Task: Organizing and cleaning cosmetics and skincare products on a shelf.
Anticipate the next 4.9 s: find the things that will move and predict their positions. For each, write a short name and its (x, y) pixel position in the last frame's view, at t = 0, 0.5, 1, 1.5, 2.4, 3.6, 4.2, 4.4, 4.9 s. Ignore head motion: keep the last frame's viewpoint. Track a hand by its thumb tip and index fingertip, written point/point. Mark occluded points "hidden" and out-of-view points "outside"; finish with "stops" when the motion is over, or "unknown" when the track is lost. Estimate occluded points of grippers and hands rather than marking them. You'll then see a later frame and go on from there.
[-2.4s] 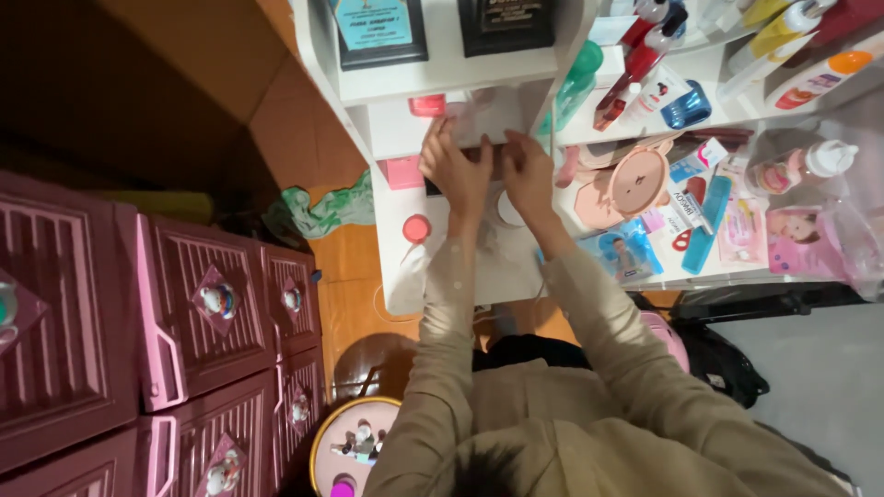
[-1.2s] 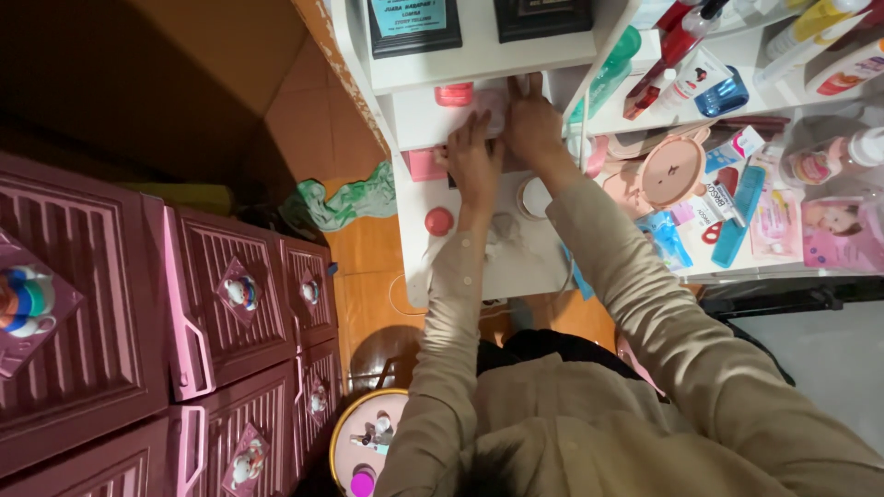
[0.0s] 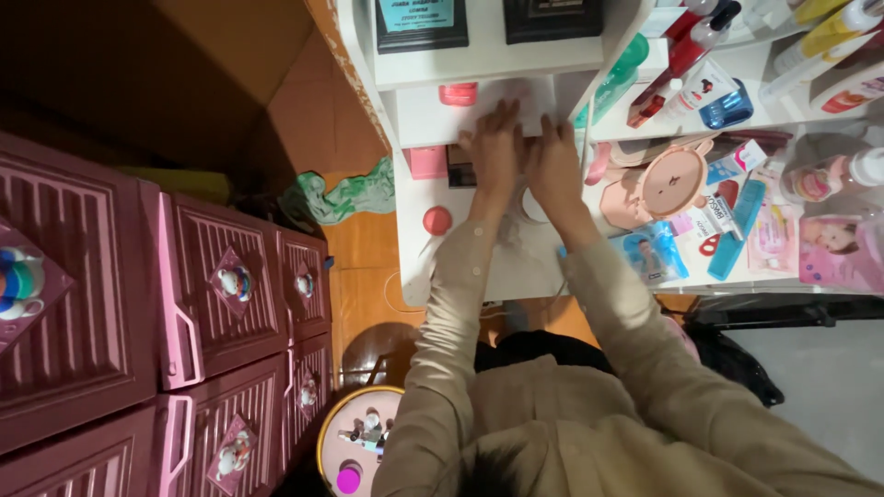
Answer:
translucent pale pink bottle: (528, 105) (536, 111) (514, 182) stops
slim silver-white tube: hidden hidden hidden (332, 492) (332, 492) (332, 492) (332, 488) (324, 487) outside
left hand: (515, 129)/(513, 100) (531, 134)/(525, 105) (459, 289)/(431, 263) outside outside outside outside outside outside
right hand: (537, 142)/(545, 114) (552, 168)/(554, 136) (480, 268)/(471, 244) outside outside outside outside outside outside

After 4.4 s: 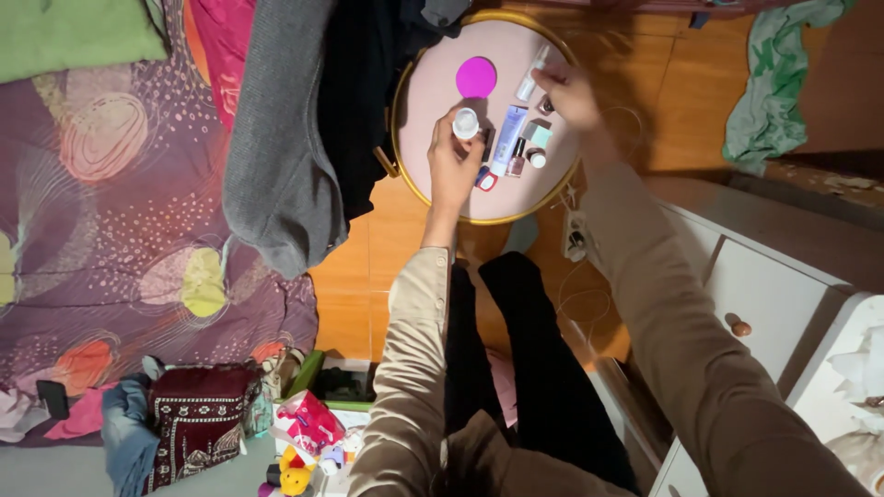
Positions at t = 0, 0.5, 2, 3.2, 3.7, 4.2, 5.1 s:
clear bottle with wide white cap: (466, 126) (502, 123) outside outside outside hidden hidden
slim silver-white tube: (533, 73) (594, 59) outside hidden hidden hidden hidden
left hand: (478, 136)/(461, 107) (508, 136)/(496, 105) outside outside outside outside (466, 228)/(453, 212)
right hand: (534, 73)/(532, 76) (605, 65)/(596, 50) outside outside outside outside (514, 227)/(523, 216)

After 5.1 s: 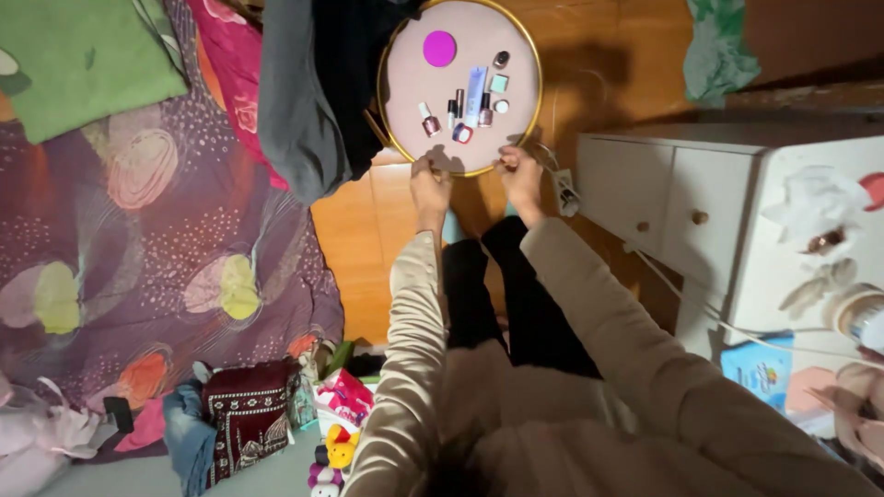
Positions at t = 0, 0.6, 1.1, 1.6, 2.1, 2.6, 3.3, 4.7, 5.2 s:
small dark bottle with white cap: (500, 106) (500, 106) (500, 106) (507, 108) (564, 119) (628, 187) outside outside outside
mint green rectangular container: (499, 83) (499, 83) (499, 83) (499, 83) (499, 83) (488, 70) (839, 283) outside outside
left hand: (444, 168)/(428, 154) (454, 129)/(441, 119) (450, 127)/(435, 110) (444, 123)/(436, 110) (477, 124)/(463, 106) (494, 81)/(496, 50) outside outside outside
right hand: (495, 161)/(503, 148) (476, 138)/(481, 136) (487, 131)/(492, 120) (510, 112)/(513, 106) (569, 122)/(572, 106) (637, 183)/(635, 167) (866, 334)/(865, 313) outside outside

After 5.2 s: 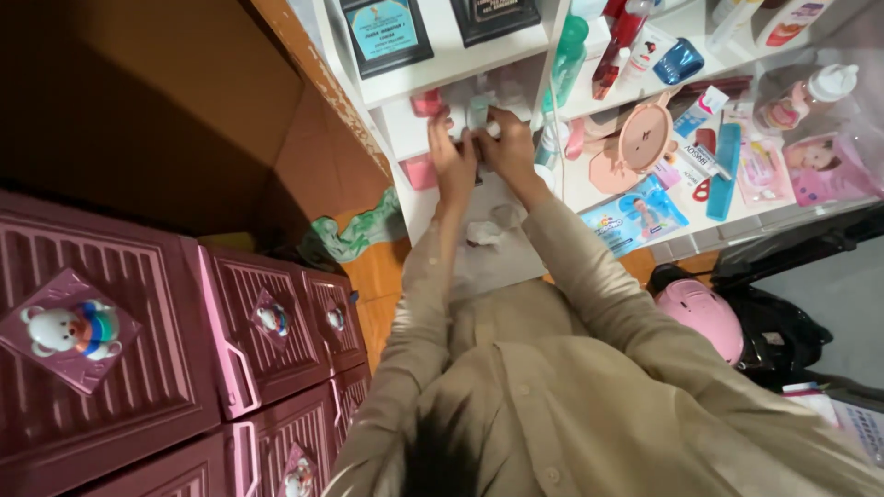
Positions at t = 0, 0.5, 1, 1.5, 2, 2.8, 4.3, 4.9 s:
small dark bottle with white cap: (492, 130) (486, 126) (487, 144) (466, 129) (444, 110) (454, 110) (478, 103) (478, 103)
mint green rectangular container: (478, 112) (449, 106) (447, 103) (455, 99) hidden hidden hidden hidden
left hand: (467, 130)/(447, 107) (449, 115)/(433, 93) (445, 104)/(437, 99) (470, 145)/(462, 124) (453, 118)/(441, 100) (454, 120)/(438, 91) (461, 178)/(432, 139) (440, 260)/(390, 229)
right hand: (475, 130)/(488, 105) (466, 132)/(480, 114) (482, 157)/(487, 128) (469, 137)/(475, 114) (503, 122)/(505, 98) (495, 110)/(489, 83) (485, 169)/(497, 135) (457, 244)/(473, 203)

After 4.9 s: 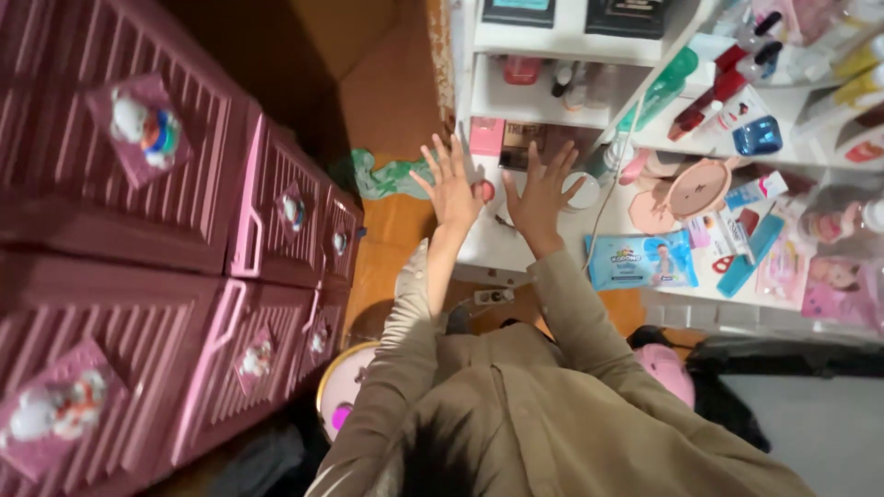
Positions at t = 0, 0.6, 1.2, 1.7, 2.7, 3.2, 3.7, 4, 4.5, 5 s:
nail polish with white cap: hidden (321, 476) (321, 476) (337, 464) (323, 471) (340, 462) (347, 478) (340, 457) (419, 335) (560, 197)
pink nail polish with black cap: hidden hidden (349, 417) (349, 417) (349, 417) (349, 417) (359, 417) (340, 409) (445, 314) (616, 221)
pale nail polish with black cap: hidden (316, 402) (316, 402) (316, 402) (316, 402) (355, 392) (372, 404) (359, 399) (475, 316) (636, 236)
left hand: (479, 187)/(450, 135) (376, 352)/(314, 351) (358, 471)/(334, 482) (354, 447)/(344, 462) (344, 455)/(337, 461) (358, 449)/(351, 457) (361, 467)/(363, 465) (356, 447)/(357, 443) (438, 334)/(435, 330) (565, 209)/(553, 192)
right hand: (504, 174)/(535, 141) (366, 343)/(359, 307) (361, 417)/(358, 415) (358, 418)/(354, 413) (330, 407)/(317, 394) (352, 391)/(357, 391) (373, 416)/(376, 407) (357, 408)/(355, 404) (455, 321)/(454, 305) (608, 233)/(619, 225)

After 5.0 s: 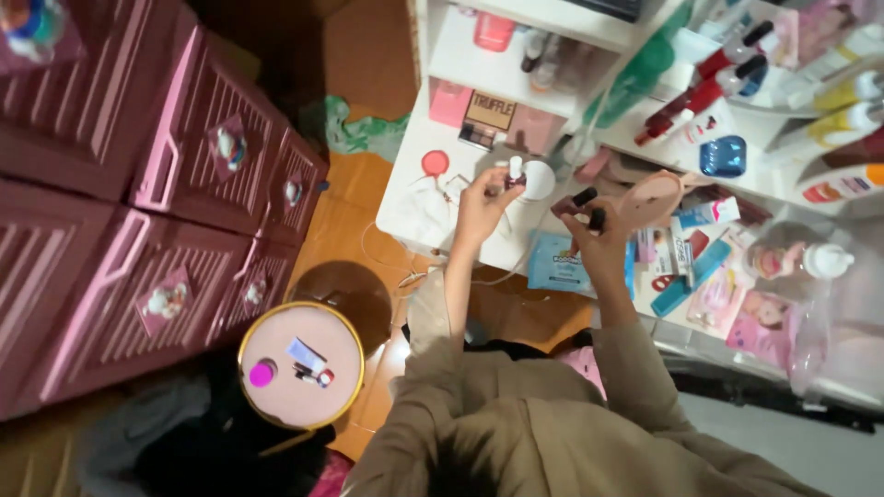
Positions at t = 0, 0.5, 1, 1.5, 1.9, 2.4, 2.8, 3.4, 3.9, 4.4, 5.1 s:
nail polish with white cap: (515, 174) (522, 78) (536, 55) (541, 49) (541, 44) (545, 31) (545, 31) (545, 31) (554, 39) stops
pink nail polish with black cap: (573, 203) (574, 106) (561, 46) (565, 38) (577, 26) stops
pale nail polish with black cap: (594, 222) (587, 139) (573, 73) (574, 77) (586, 91) (585, 60) (575, 61) (588, 68) (593, 52) stops
left hand: (521, 189)/(510, 169) (528, 93)/(518, 76) (539, 69)/(534, 49) (541, 64)/(535, 44) (539, 64)/(534, 39) (554, 70)/(555, 45) (560, 89)/(562, 64) (569, 83)/(570, 67) (549, 54)/(546, 32) (553, 60)/(547, 35) (553, 62)/(547, 46)
right hand: (565, 217)/(578, 209) (560, 133)/(576, 125) (562, 66)/(575, 53) (561, 68)/(582, 47) (573, 90)/(582, 70) (568, 79)/(595, 47) (565, 81)/(582, 63) (572, 76)/(588, 71) (583, 60)/(598, 58) (586, 59)/(600, 58) (572, 62)/(576, 63)

